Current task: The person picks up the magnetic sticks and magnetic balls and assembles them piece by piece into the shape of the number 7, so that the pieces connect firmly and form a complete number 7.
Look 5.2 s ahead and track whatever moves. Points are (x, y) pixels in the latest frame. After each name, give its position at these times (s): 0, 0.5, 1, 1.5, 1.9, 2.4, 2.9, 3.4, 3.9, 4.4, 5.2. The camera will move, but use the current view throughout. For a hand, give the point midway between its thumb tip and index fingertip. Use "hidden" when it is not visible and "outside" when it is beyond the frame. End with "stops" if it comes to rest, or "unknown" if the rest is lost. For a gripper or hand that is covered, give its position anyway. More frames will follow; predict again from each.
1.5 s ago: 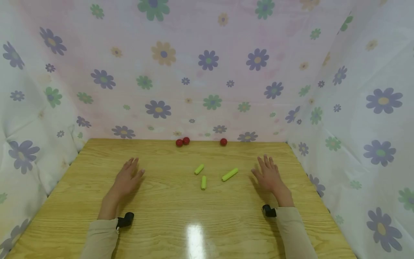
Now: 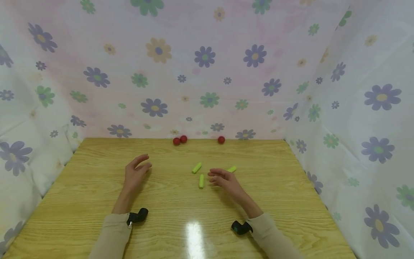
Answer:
left hand: (152, 160) (159, 157) (163, 153) (165, 149) (168, 148) (170, 147) (177, 141) (180, 138) (182, 141) (181, 142) (177, 146)
right hand: (216, 174) (211, 177) (208, 177) (205, 179) stops

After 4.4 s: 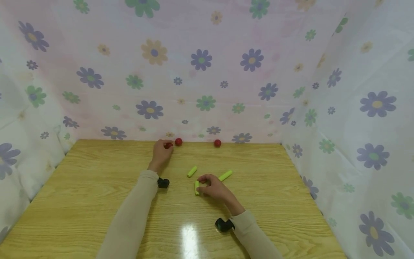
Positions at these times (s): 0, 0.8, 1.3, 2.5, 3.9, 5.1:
short yellow-green magnetic stick: (197, 188) (197, 189) (197, 189) (198, 189) (198, 184) (200, 174)
red magnetic ball: (168, 145) (167, 151) (165, 150) (166, 151) (169, 153) (173, 156)
left hand: (176, 145) (172, 149) (167, 147) (171, 149) (173, 151) (178, 154)
right hand: (200, 186) (201, 187) (201, 187) (200, 188) (202, 186) (204, 175)

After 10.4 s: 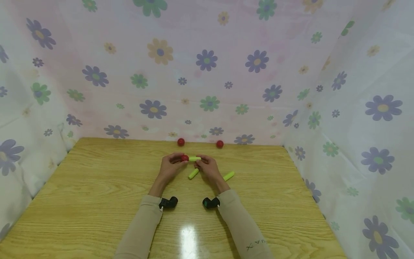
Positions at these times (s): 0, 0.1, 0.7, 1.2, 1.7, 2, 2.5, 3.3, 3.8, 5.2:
right hand: (200, 158) (201, 159) (202, 159) (203, 158) (204, 158) (204, 158) (204, 158) (204, 159) (206, 158) (226, 148)

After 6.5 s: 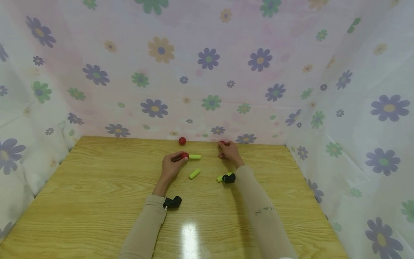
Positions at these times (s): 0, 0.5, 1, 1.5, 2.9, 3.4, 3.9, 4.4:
red magnetic ball: (222, 144) (220, 148) (219, 150) (215, 152) (208, 155) (207, 154) stops
right hand: (225, 144) (223, 147) (222, 150) (217, 151) (211, 154) (210, 154) stops

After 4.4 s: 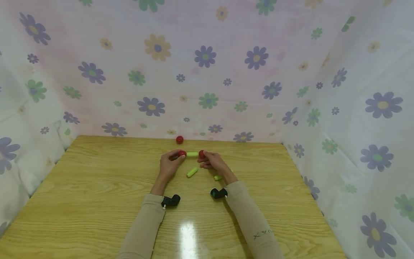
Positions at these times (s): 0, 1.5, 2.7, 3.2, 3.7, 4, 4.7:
right hand: (205, 154) (206, 155) (207, 155) (207, 155) (212, 155) (216, 161) (231, 173)

